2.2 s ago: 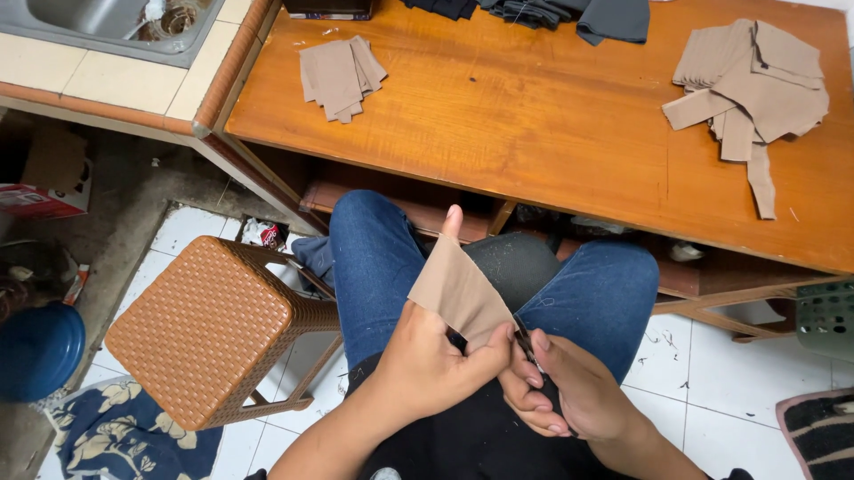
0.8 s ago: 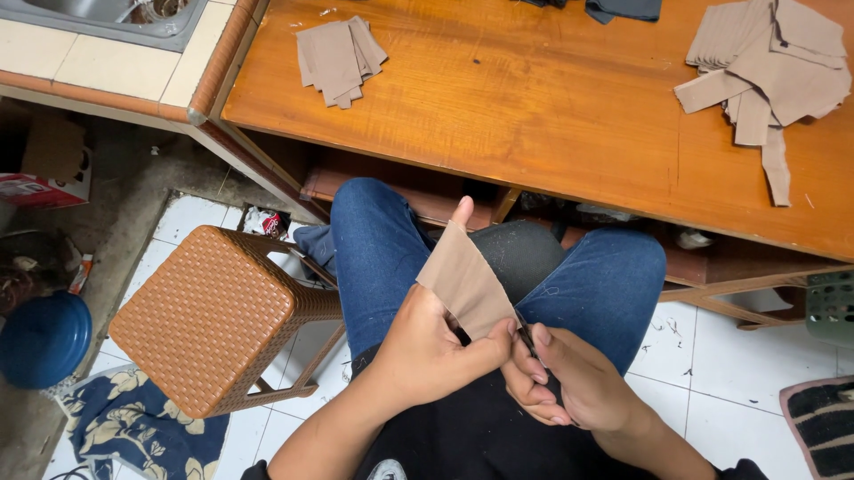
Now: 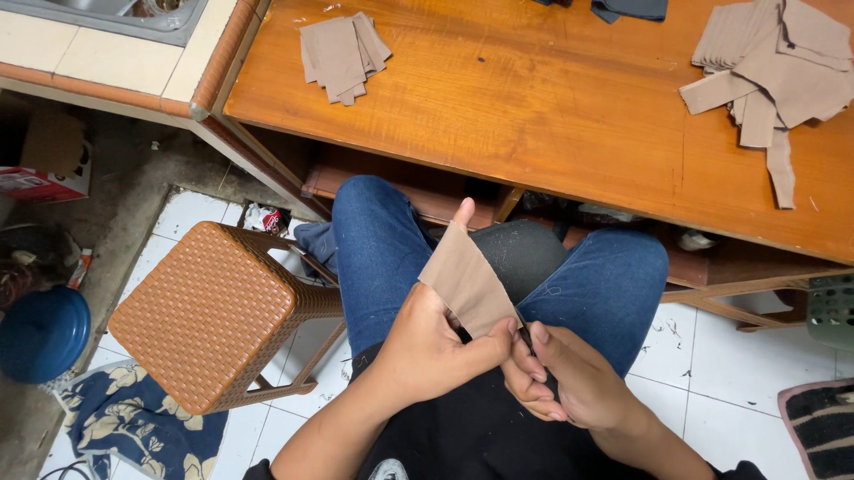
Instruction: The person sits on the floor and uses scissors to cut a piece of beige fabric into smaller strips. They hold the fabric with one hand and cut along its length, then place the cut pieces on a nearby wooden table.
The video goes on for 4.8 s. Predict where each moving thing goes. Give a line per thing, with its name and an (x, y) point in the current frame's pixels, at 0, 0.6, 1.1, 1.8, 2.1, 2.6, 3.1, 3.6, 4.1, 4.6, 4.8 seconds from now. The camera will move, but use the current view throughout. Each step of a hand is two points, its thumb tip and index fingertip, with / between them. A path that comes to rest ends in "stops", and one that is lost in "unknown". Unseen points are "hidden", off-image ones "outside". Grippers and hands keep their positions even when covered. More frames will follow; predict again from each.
left hand: (508, 323)/(461, 197) (517, 331)/(471, 201) (515, 334)/(476, 206) (518, 331)/(478, 204) (521, 332)/(478, 203) (516, 329)/(472, 203) (518, 330)/(474, 202) (526, 331)/(470, 206) (531, 335)/(477, 207) stops

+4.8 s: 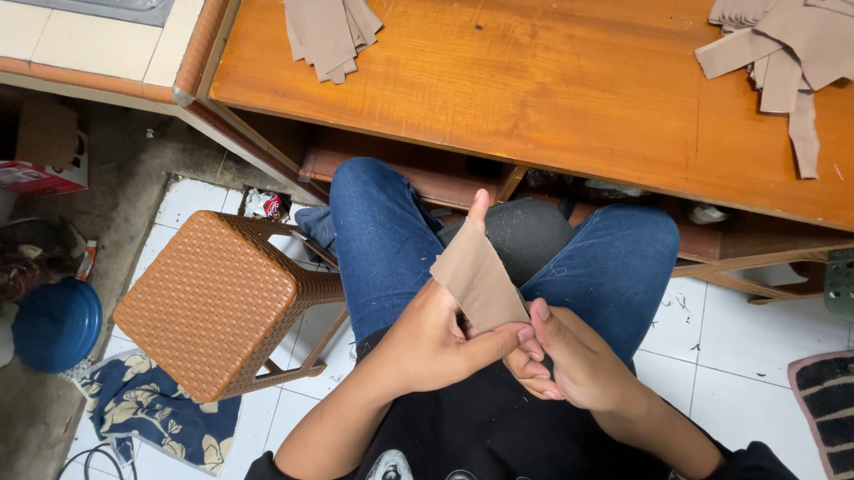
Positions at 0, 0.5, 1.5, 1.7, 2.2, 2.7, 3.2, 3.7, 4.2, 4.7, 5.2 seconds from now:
left hand: (529, 331)/(475, 194) (524, 326)/(468, 199) (527, 333)/(478, 201) (529, 334)/(476, 201) (530, 332)/(479, 199) (531, 332)/(481, 200) (529, 337)/(481, 204) (533, 347)/(492, 209) stops

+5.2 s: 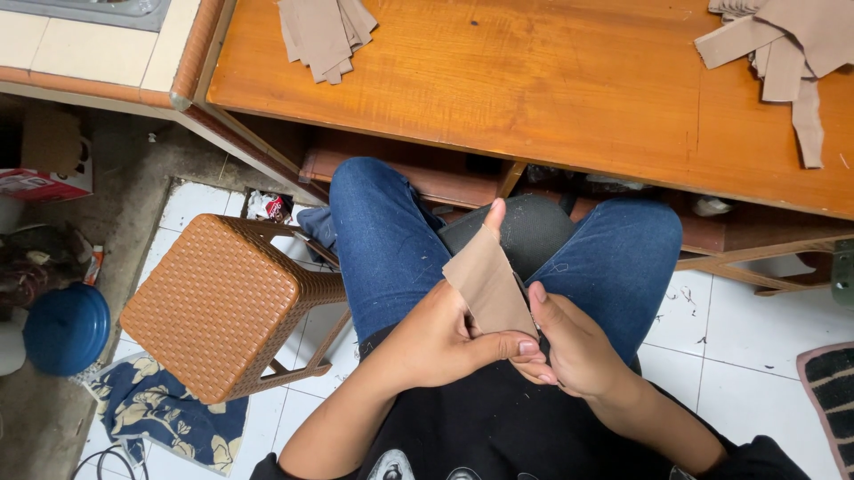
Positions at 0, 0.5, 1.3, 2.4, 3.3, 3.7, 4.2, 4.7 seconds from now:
beige fabric piece: (488, 284) (487, 286) (492, 286) (492, 286) (473, 272) (478, 284) stops
small black scissors: (534, 320) (533, 319) (533, 319) (529, 316) (555, 296) (543, 317) stops
left hand: (534, 339)/(492, 203) (534, 349)/(492, 204) (535, 347)/(498, 208) (534, 347)/(496, 209) (500, 281)/(476, 195) (512, 302)/(484, 200) stops
right hand: (534, 285)/(548, 372) (533, 284)/(520, 368) (530, 282)/(531, 357) (529, 282)/(525, 350) (517, 299)/(528, 316) (542, 283)/(520, 334) (536, 287)/(523, 356) (534, 287)/(533, 360)

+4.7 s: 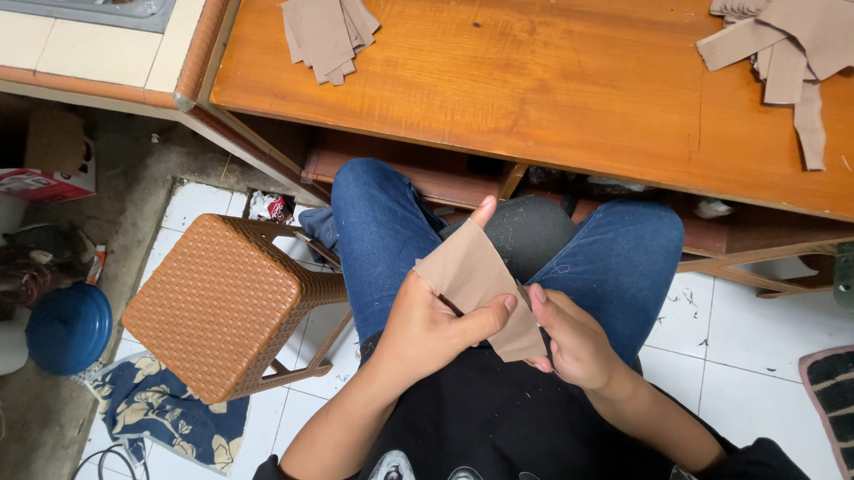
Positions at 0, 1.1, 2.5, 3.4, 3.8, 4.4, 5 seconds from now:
small black scissors: (538, 320) (531, 311) (541, 313) (535, 305) stops
left hand: (509, 300)/(489, 197) (505, 302)/(489, 198) (520, 301)/(492, 192) (522, 310)/(504, 205) stops
right hand: (535, 287)/(533, 361) (530, 282)/(531, 360) (542, 274)/(515, 350) (539, 275)/(509, 346) (537, 275)/(518, 348) (539, 272)/(529, 347) (539, 272)/(535, 349)

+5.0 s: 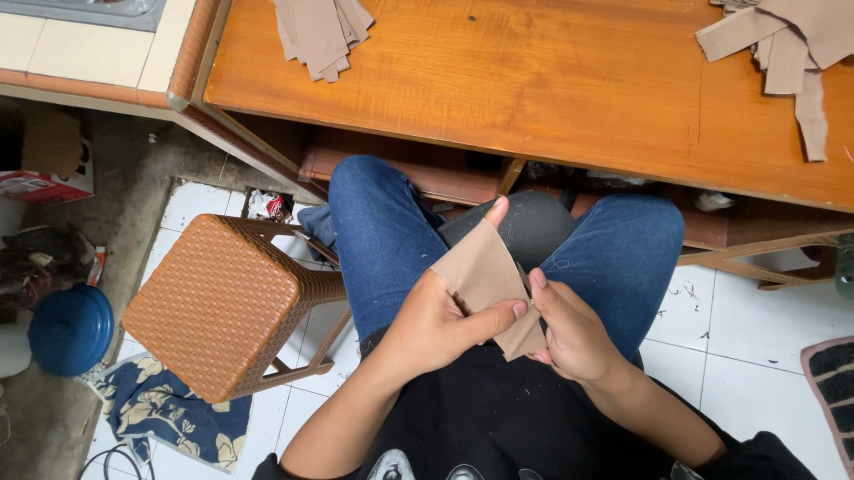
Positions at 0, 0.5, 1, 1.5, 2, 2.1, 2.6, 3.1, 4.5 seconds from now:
left hand: (520, 306)/(500, 199) (518, 303)/(497, 198) (516, 304)/(497, 199) (517, 305)/(496, 200) (521, 309)/(503, 205) (522, 309)/(506, 205) (524, 310)/(507, 202) (525, 311)/(510, 205) (531, 318)/(516, 210)
right hand: (536, 269)/(533, 347) (535, 270)/(519, 341) (531, 270)/(518, 343) (531, 270)/(521, 337) (532, 266)/(531, 341) (534, 267)/(531, 340) (535, 268)/(527, 338) (536, 263)/(532, 334) (535, 262)/(528, 327)

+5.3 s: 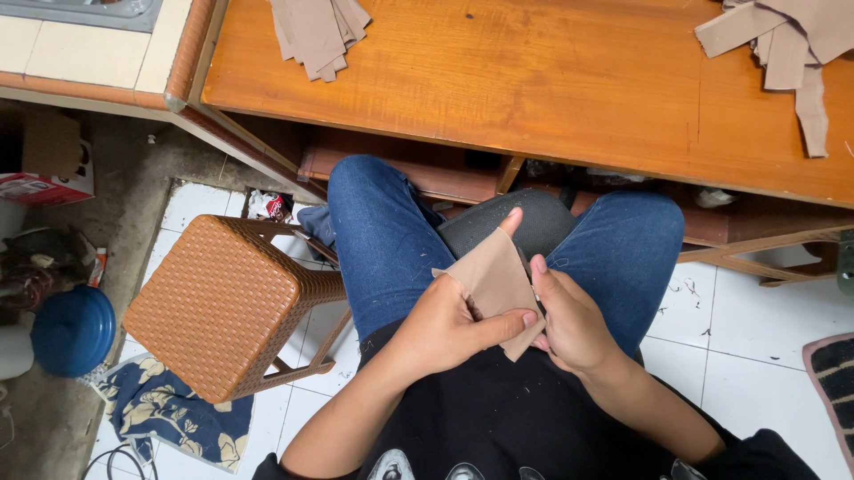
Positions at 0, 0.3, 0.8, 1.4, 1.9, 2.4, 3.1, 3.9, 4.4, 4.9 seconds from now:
beige fabric piece: (496, 288) (492, 284) (481, 279) (491, 301) (501, 279) (504, 245) (495, 266) (459, 288) (464, 287) (465, 284)
small black scissors: (532, 285) (540, 288) (561, 270) (581, 257) (567, 272) (580, 275) (564, 308) (534, 314) stops
left hand: (529, 315)/(513, 208) (525, 311)/(506, 203) (519, 312)/(489, 196) (523, 344)/(519, 224) (534, 325)/(529, 211) (534, 251)/(521, 188) (535, 276)/(476, 166) (493, 300)/(449, 185) (501, 299)/(452, 185) (499, 301)/(458, 184)
right hand: (536, 258)/(525, 322) (542, 255)/(527, 322) (529, 262)/(518, 276) (550, 248)/(527, 266) (526, 273)/(528, 279) (551, 278)/(554, 287) (562, 275)/(512, 313) (533, 289)/(501, 336) (537, 285)/(523, 340) (531, 287)/(520, 342)

